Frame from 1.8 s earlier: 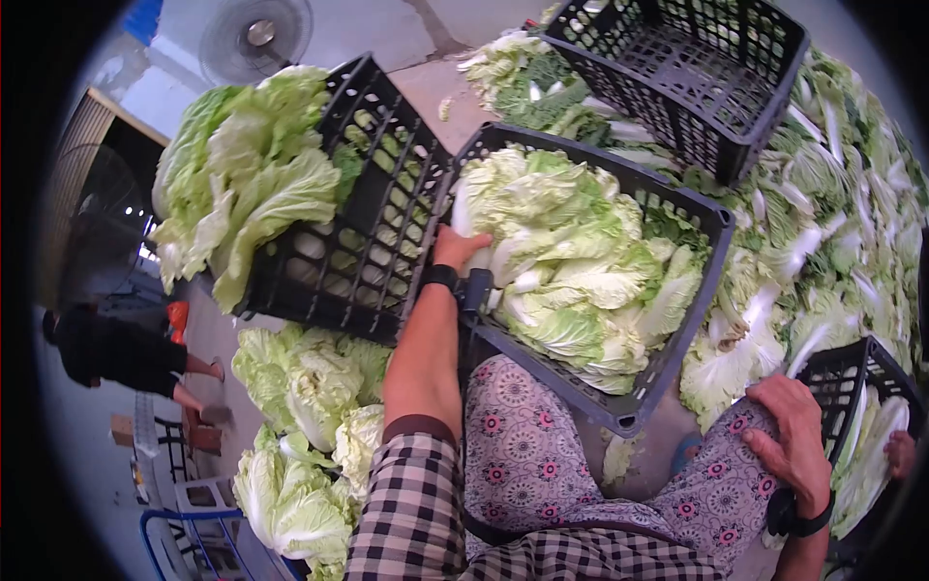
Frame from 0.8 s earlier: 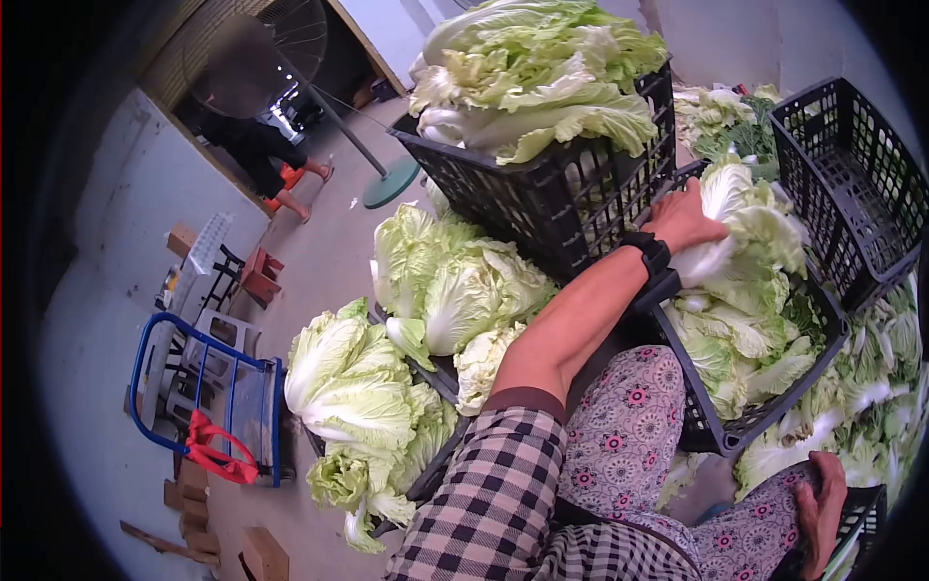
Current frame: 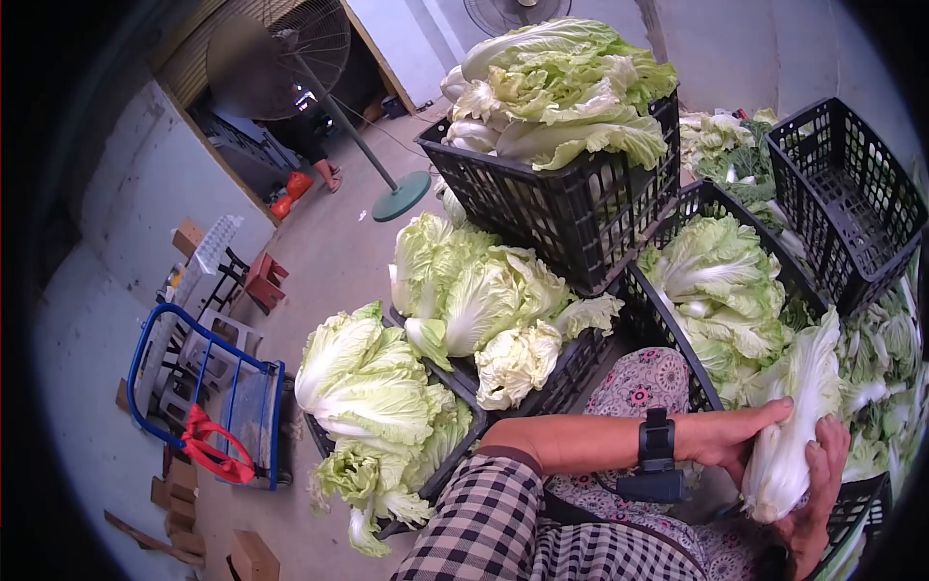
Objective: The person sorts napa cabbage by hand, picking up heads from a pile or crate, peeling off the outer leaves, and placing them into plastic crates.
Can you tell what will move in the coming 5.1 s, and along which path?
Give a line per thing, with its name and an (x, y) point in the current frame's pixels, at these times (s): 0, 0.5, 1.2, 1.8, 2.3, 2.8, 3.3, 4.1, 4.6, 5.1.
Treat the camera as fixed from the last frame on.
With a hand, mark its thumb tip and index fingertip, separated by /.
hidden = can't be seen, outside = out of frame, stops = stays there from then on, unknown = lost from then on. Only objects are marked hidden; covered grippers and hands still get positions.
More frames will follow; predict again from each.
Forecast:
large pale napa cabbage: (795, 414) (809, 473) (802, 455) (833, 422) (820, 424) (793, 421) (821, 407) hidden hidden hidden
left hand: (786, 402)/(796, 434) (777, 509)/(830, 404) (814, 472)/(814, 397) (778, 495)/(799, 369) (779, 484)/(793, 383) (797, 439)/(789, 381) (803, 488)/(793, 377) (790, 460)/(792, 441) (789, 473)/(789, 454) (783, 481)/(785, 464)
right hand: (767, 508)/(816, 440) (846, 482)/(871, 418) (822, 467)/(842, 426) (817, 472)/(835, 439) (817, 484)/(828, 433) (782, 486)/(813, 416) (792, 492)/(849, 423) unknown

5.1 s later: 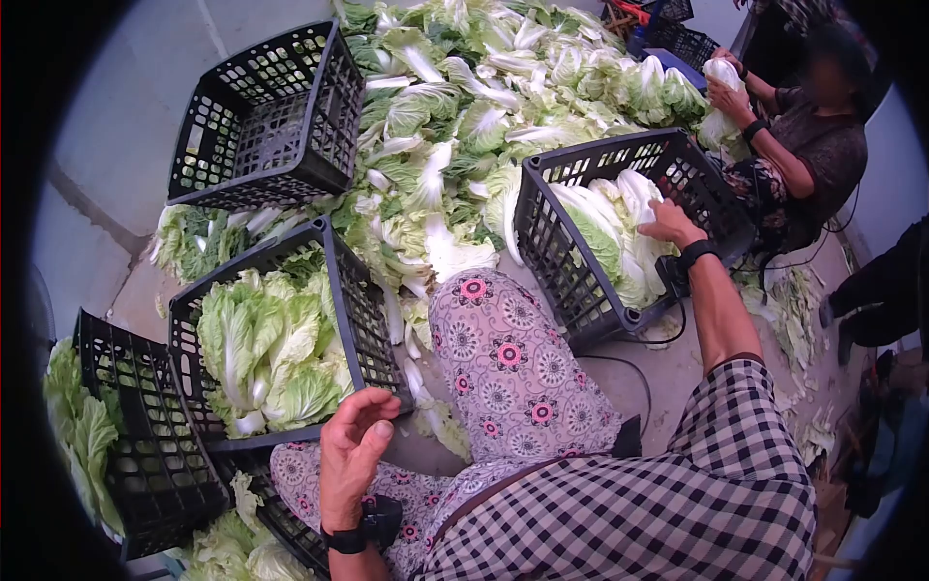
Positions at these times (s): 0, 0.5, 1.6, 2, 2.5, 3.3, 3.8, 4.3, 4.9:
slender green-tipped napa cabbage: (238, 337) (238, 337) (234, 331) (194, 320) (356, 366) (350, 400) (381, 341) (631, 164) (638, 232)
left hand: (391, 424)/(385, 396) (303, 408)/(303, 385) (245, 376)/(222, 371) (175, 360)/(206, 351) (278, 398)/(343, 374) (330, 409)/(313, 363) (355, 418)/(330, 363) (302, 405)/(301, 387) (309, 402)/(308, 385)
right hand: (641, 229)/(652, 201) (422, 286)/(413, 255) (410, 345)/(390, 312) (403, 350)/(378, 310) (373, 423)/(292, 392) (346, 481)/(303, 359) (370, 379)/(352, 307) (636, 152)/(639, 114) (638, 232)/(651, 191)

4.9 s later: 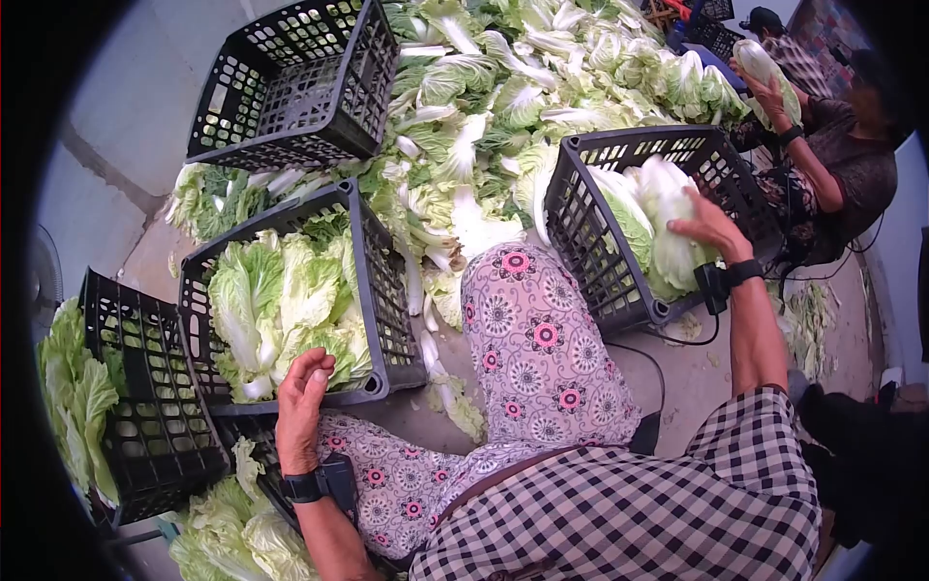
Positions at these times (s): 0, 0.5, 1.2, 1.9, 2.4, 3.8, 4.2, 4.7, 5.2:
ribbed leafy napa cabbage: (242, 305) (242, 305) (242, 305) (242, 299) (211, 298) (333, 352) (367, 322) (673, 177) (645, 221)
left hand: (323, 371)/(323, 353) (298, 362)/(299, 347) (265, 368)/(262, 363) (258, 327)/(240, 331) (176, 307)/(193, 299) (372, 415)/(317, 356) (367, 418)/(348, 359) (398, 417)/(394, 382) (332, 478)/(333, 423)
right hand: (672, 225)/(688, 185) (578, 224)/(565, 176) (466, 319)/(445, 281) (459, 297)/(449, 258) (450, 300)/(438, 262) (344, 461)/(321, 292) (378, 376)/(364, 260) (678, 185)/(701, 124) (563, 385)/(496, 328)

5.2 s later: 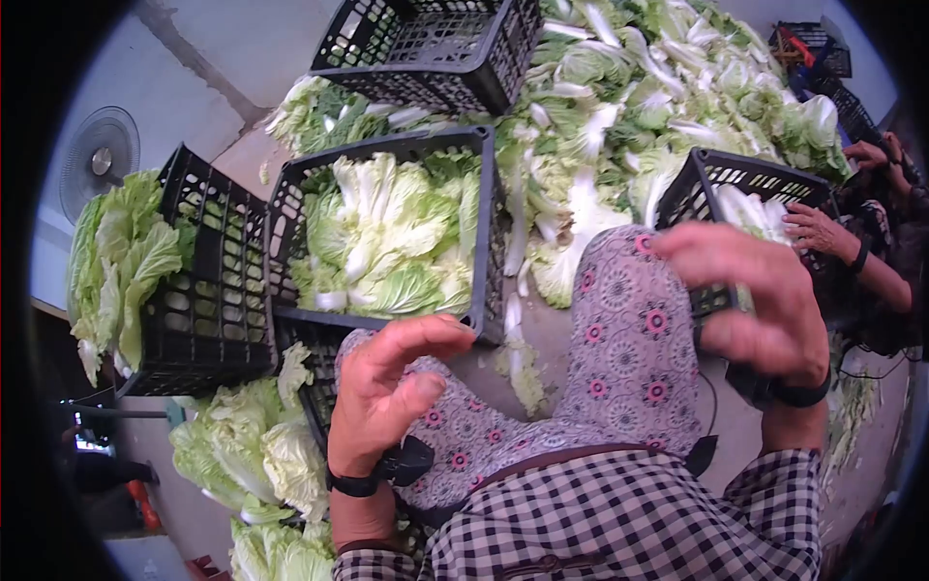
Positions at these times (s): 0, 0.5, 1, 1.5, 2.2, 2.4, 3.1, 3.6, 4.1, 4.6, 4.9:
loose green cabbage leaf: (404, 288) (404, 288) (404, 288) (404, 288) (404, 288) (404, 288) (404, 288) (408, 293) (383, 255) (327, 232) (327, 232)
left hand: (447, 388)/(456, 334) (429, 498)/(437, 411) (402, 556)/(404, 489) (385, 420)/(386, 369) (369, 274)/(360, 269) (354, 269)/(346, 268) (371, 298)/(370, 293) (374, 314)/(384, 281) (367, 269)/(362, 259) (341, 305)/(335, 298) (335, 283)/(338, 279)
right hand: (711, 339)/(676, 270) (663, 562)/(616, 568) unknown

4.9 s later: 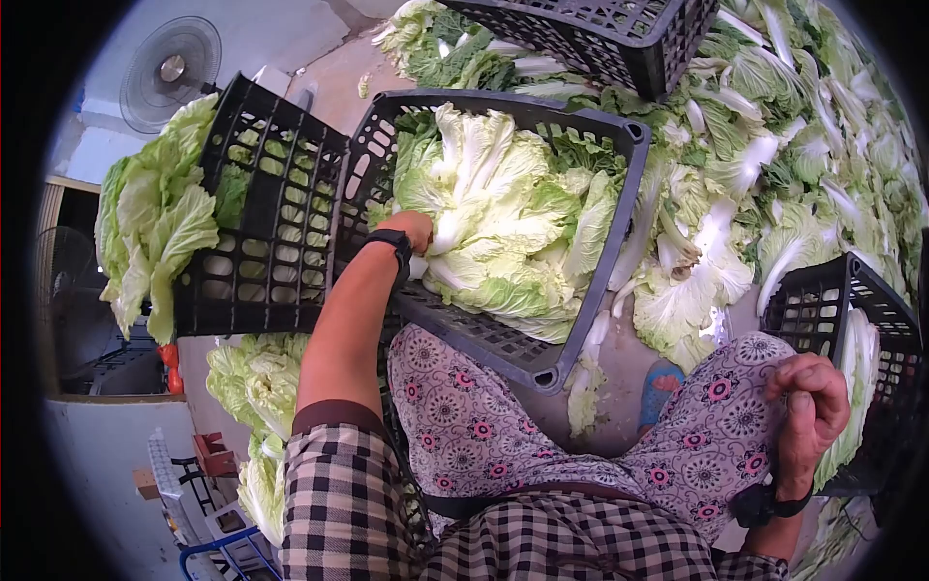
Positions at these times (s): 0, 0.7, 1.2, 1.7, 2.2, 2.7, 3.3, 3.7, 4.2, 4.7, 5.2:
thick white napa cabbage: (501, 225) (501, 225) (493, 232) (499, 239) (516, 271) (535, 290) (606, 504) (572, 475) (727, 413) hidden (869, 403)
left hand: (413, 248)/(418, 240) (425, 250)/(430, 238) (444, 234)/(436, 239) (453, 234)/(443, 235) (509, 284)/(494, 232) (399, 272)/(381, 171) unknown
right hand: (799, 395)/(802, 377) (803, 397)/(805, 382) (790, 393)/(794, 375) (793, 406)/(798, 387) (790, 418)/(795, 401) (751, 428)/(770, 382) (593, 575)/(764, 394) outside/(771, 360) (669, 557)/(745, 429) unknown

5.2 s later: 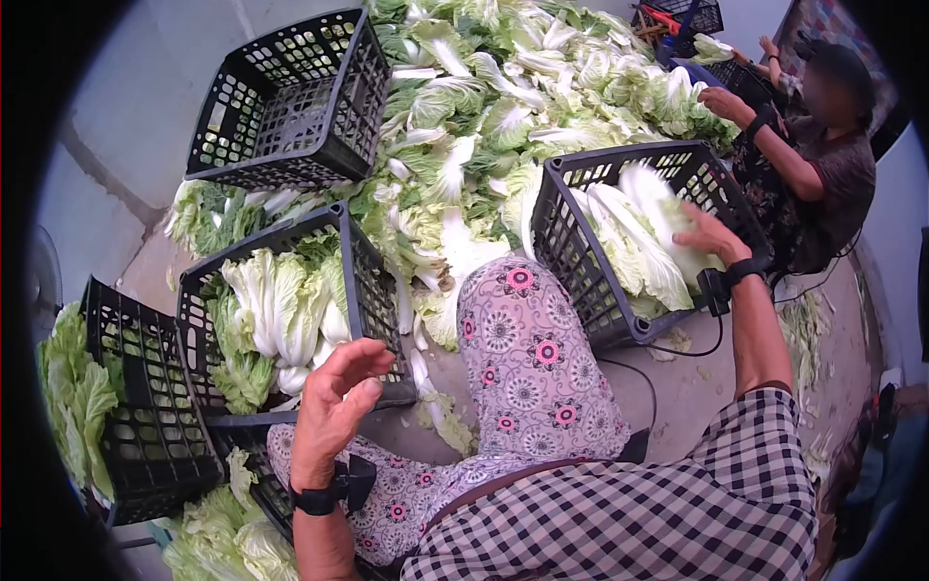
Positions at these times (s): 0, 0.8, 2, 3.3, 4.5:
thick white napa cabbage: (668, 225) (638, 226) stops
long white napa cabbage: (283, 302) (283, 302) (281, 298) (259, 354) (334, 280)
left hand: (383, 384)/(379, 346) (202, 347)/(204, 336) (274, 329)/(274, 341) (217, 359)/(190, 327) (270, 354)/(285, 290)
right hand: (675, 242)/(677, 203) (512, 311)/(484, 267) (427, 326)/(423, 287) (427, 355)/(393, 290) (372, 343)/(352, 238)

